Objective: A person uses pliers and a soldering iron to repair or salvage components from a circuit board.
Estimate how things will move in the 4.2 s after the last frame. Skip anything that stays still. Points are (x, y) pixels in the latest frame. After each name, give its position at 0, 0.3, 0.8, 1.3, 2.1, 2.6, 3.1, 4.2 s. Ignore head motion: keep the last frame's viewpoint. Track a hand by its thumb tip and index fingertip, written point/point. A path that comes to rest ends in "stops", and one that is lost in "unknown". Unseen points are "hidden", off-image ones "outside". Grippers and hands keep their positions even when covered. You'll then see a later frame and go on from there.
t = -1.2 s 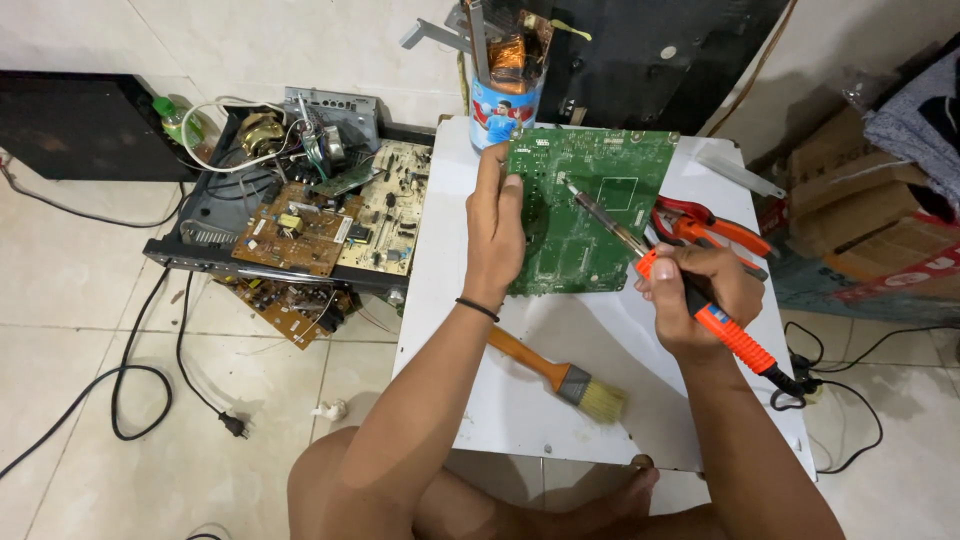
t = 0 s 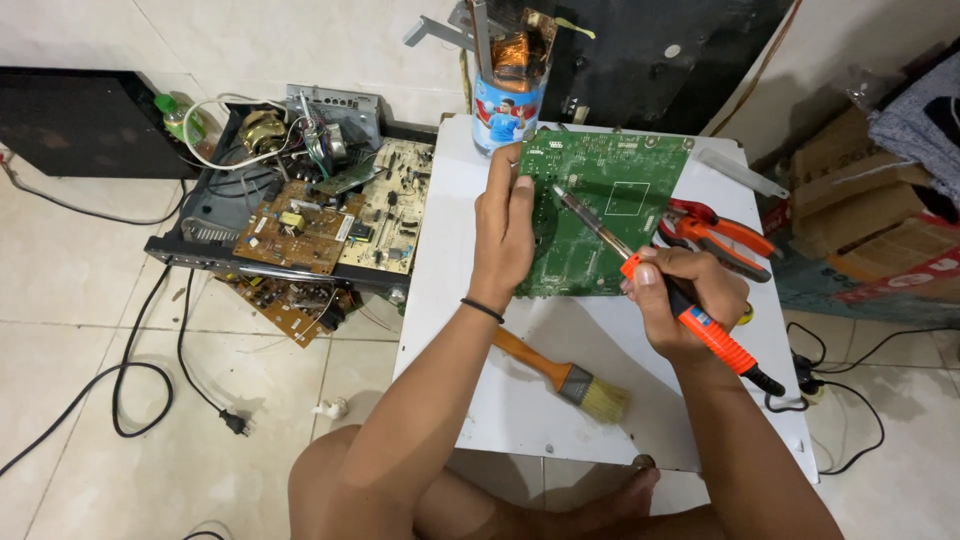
orange soldering iron: (667, 291) (667, 291) (667, 291) (658, 294) (655, 292) (655, 293) (690, 275) (706, 271)
right hand: (644, 265)/(640, 267) (644, 267)/(643, 269) (643, 266)/(642, 268) (625, 267)/(629, 261) (624, 261)/(627, 260) (624, 261)/(627, 260) (675, 246)/(676, 245) (697, 231)/(701, 244)

